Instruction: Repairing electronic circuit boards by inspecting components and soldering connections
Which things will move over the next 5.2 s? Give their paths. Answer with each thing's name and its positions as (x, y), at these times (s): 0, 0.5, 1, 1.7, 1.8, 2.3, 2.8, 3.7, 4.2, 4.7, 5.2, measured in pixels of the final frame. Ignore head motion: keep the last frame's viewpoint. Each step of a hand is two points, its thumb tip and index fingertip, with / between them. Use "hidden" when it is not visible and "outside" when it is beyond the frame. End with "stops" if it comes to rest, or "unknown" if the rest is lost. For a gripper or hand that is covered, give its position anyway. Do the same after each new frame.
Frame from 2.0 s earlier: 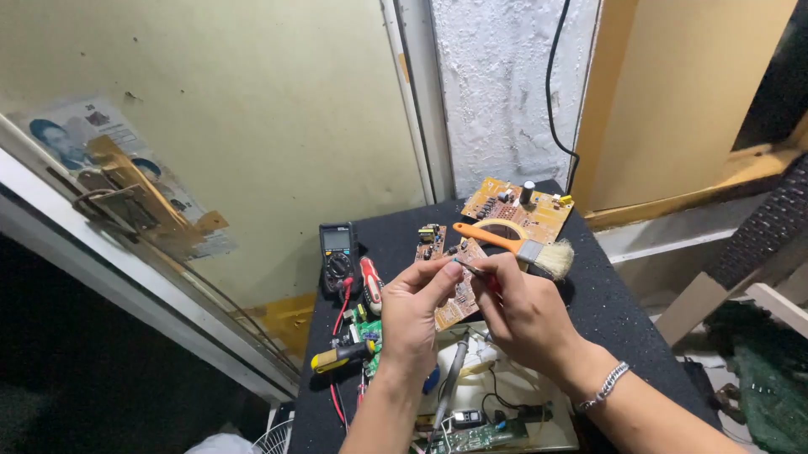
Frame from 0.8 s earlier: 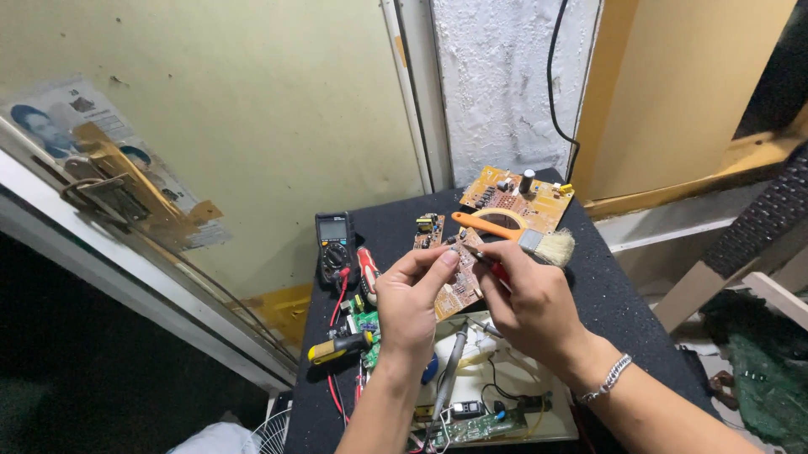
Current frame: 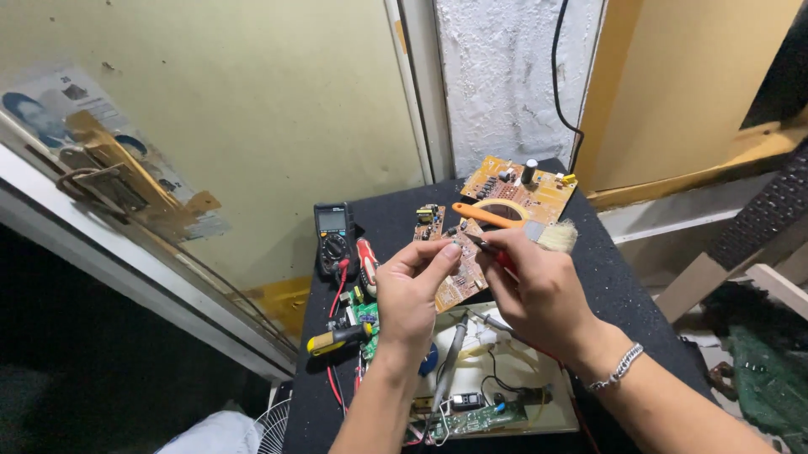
red utility knife: (502, 259) (517, 247) (488, 256) (512, 260) (515, 260) (515, 260) (499, 250) (484, 251) stops
tiny blue electronic component: (454, 242) (451, 241) (450, 239) (468, 250) (471, 253) (476, 253) (463, 248) stops
left hand: (460, 247)/(458, 242) (452, 245)/(452, 239) (449, 245)/(451, 238) (476, 255)/(473, 243) (482, 259)/(477, 247) (476, 254)/(480, 246) (464, 251)/(469, 245) stops
right hand: (484, 256)/(475, 248) (497, 246)/(487, 232) (475, 256)/(464, 245) (481, 252)/(475, 248) (489, 253)/(482, 251) (488, 252)/(480, 252) (493, 256)/(485, 246) (483, 255)/(475, 260) stops

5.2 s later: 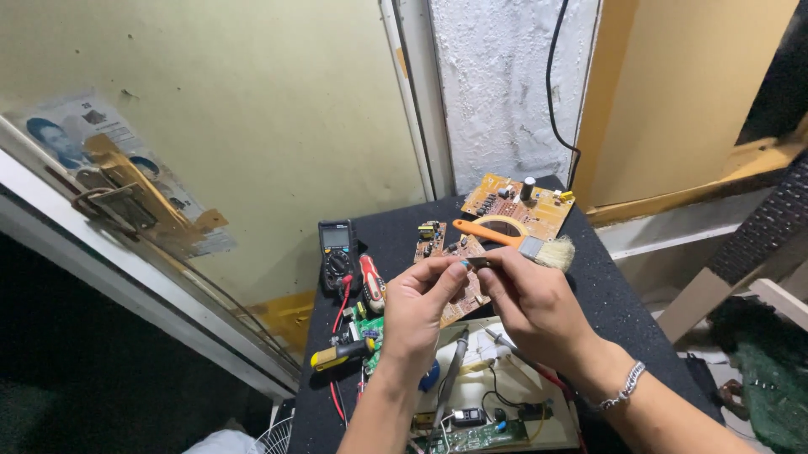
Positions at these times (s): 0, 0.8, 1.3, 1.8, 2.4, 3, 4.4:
red utility knife: (486, 262) (520, 274) (518, 276) (521, 276) (515, 268) (499, 275) (513, 264)
tiny blue electronic component: (465, 264) (463, 262) (474, 271) (477, 272) (481, 273) (463, 259) (431, 253)
left hand: (464, 265)/(467, 261) (462, 268)/(462, 261) (469, 270)/(478, 264) (474, 274)/(479, 269) (483, 280)/(484, 272) (464, 266)/(465, 263) (432, 258)/(436, 255)
right hand: (485, 270)/(475, 270) (493, 268)/(486, 243) (488, 275)/(490, 269) (493, 272)/(494, 263) (493, 270)/(491, 267) (487, 282)/(489, 263) (525, 258)/(523, 233)

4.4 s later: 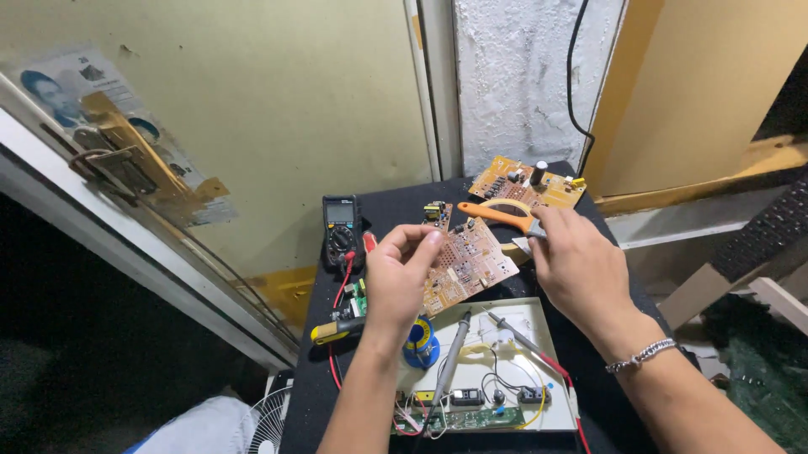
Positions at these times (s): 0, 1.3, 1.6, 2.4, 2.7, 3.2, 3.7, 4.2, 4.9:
red utility knife: (520, 247) (629, 303) stops
large orange circuit board with green underside: (462, 266) (446, 200) (426, 201) (489, 232) (496, 232) stops
left hand: (439, 236)/(443, 233) (412, 227)/(422, 217) (389, 217)/(397, 255) (442, 234)/(459, 243) (451, 231)/(473, 241) (447, 246)/(467, 258) (449, 243)/(466, 262) (451, 243)/(465, 267) (458, 242)/(463, 273)
right hand: (533, 242)/(533, 216) (541, 214)/(538, 200) (527, 221)/(522, 215) (530, 217)/(529, 210) (531, 216)/(529, 211) (536, 214)/(533, 211) (537, 214)/(534, 212) (535, 216)/(531, 213) (533, 225)/(528, 214)

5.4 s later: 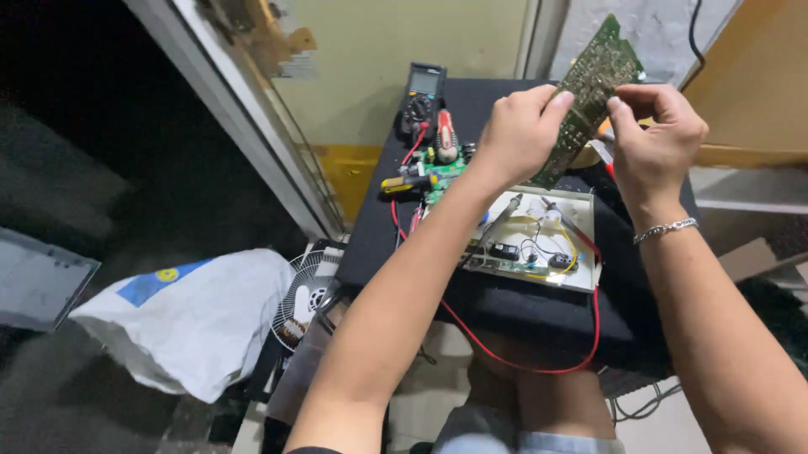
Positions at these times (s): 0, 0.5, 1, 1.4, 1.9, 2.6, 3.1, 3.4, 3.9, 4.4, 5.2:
red utility knife: (610, 166) (610, 166) (610, 166) (610, 166) (610, 166) (610, 166) (610, 166) (610, 166) (610, 166) (610, 166) (632, 105)
large orange circuit board with green underside: (587, 101) (562, 148) (578, 155) (628, 140) (656, 130) (609, 172) (607, 173) (617, 175) (607, 178) (578, 169) (546, 148)
left hand: (569, 94)/(545, 125) (547, 133)/(531, 162) (574, 150)/(559, 167) (638, 193)/(596, 188) (650, 184)/(635, 165) (616, 143)/(601, 109) (598, 148)/(594, 127) (600, 153)/(595, 130) (598, 160)/(595, 133) (569, 148)/(571, 130) (541, 128)/(543, 108)
right hand: (616, 95)/(616, 92) (593, 136)/(596, 131) (601, 153)/(599, 144) (609, 148)/(615, 146) (706, 147)/(631, 125) (629, 170)/(619, 153) (619, 165)/(613, 155) (619, 159)/(620, 146) (602, 158)/(609, 141) (683, 139)/(678, 129) (610, 106)/(615, 89)

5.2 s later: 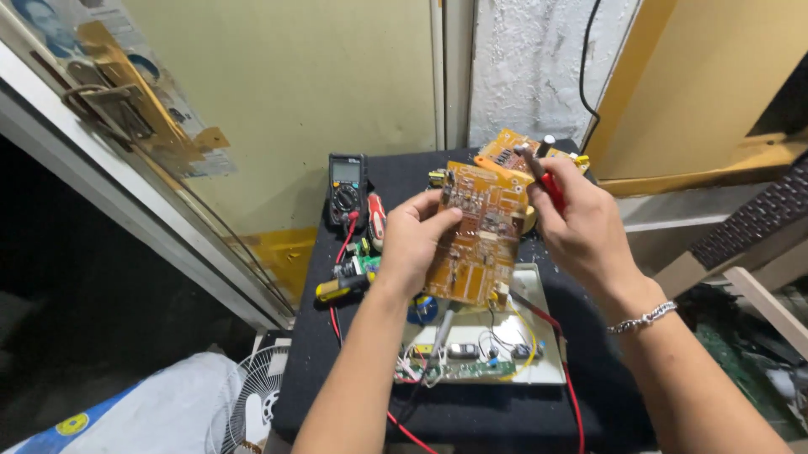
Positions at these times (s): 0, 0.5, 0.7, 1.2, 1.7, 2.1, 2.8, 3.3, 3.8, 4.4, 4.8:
red utility knife: (550, 189) (547, 208) (541, 208) (545, 208) (544, 210) (542, 208) (541, 212) stops
large orange circuit board with green underside: (478, 235) (480, 235) (474, 244) (476, 244) (475, 244) (481, 247) (478, 248) stops
left hand: (469, 217)/(467, 195) (445, 202)/(452, 195) (454, 210)/(461, 198) (415, 183)/(402, 177) (452, 206)/(452, 197) (442, 208)/(450, 201) (432, 203)/(432, 192) (440, 209)/(437, 199) (458, 216)/(458, 206) (459, 215)/(460, 208) (464, 217)/(464, 210)
right hand: (530, 188)/(530, 171) (501, 208)/(519, 177) (502, 213)/(517, 178) (501, 214)/(517, 175) (495, 209)/(511, 170) (496, 208)/(512, 171) (497, 209)/(514, 171) (495, 209)/(512, 172) (509, 206)/(514, 176) stops

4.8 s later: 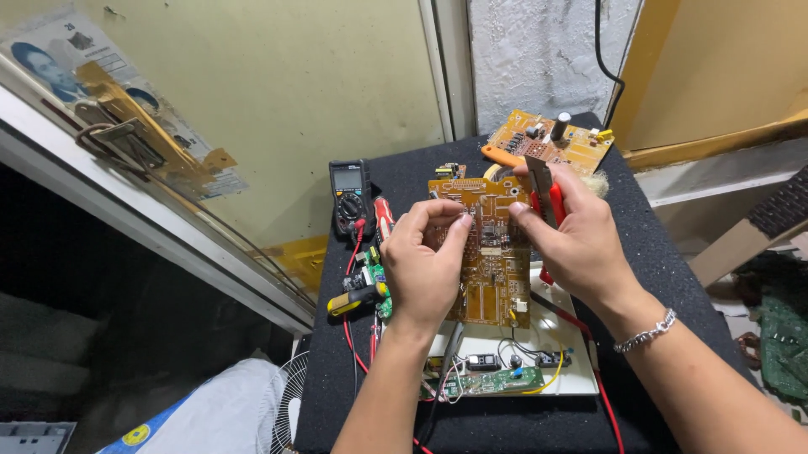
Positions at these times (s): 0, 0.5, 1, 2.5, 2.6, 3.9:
red utility knife: (548, 207) (547, 207) (545, 207) (549, 208) (548, 208) (517, 266)
large orange circuit board with green underside: (482, 252) (483, 253) (482, 253) (481, 256) (480, 256) (481, 209)
left hand: (466, 217)/(465, 210) (460, 218)/(464, 215) (464, 216)/(463, 215) (477, 216)/(430, 183) (478, 214)/(439, 186) (467, 229)/(466, 234)
right hand: (516, 205)/(516, 170) (513, 206)/(514, 173) (512, 207)/(515, 172) (512, 206)/(509, 170) (511, 205)/(510, 171) (519, 230)/(494, 231)

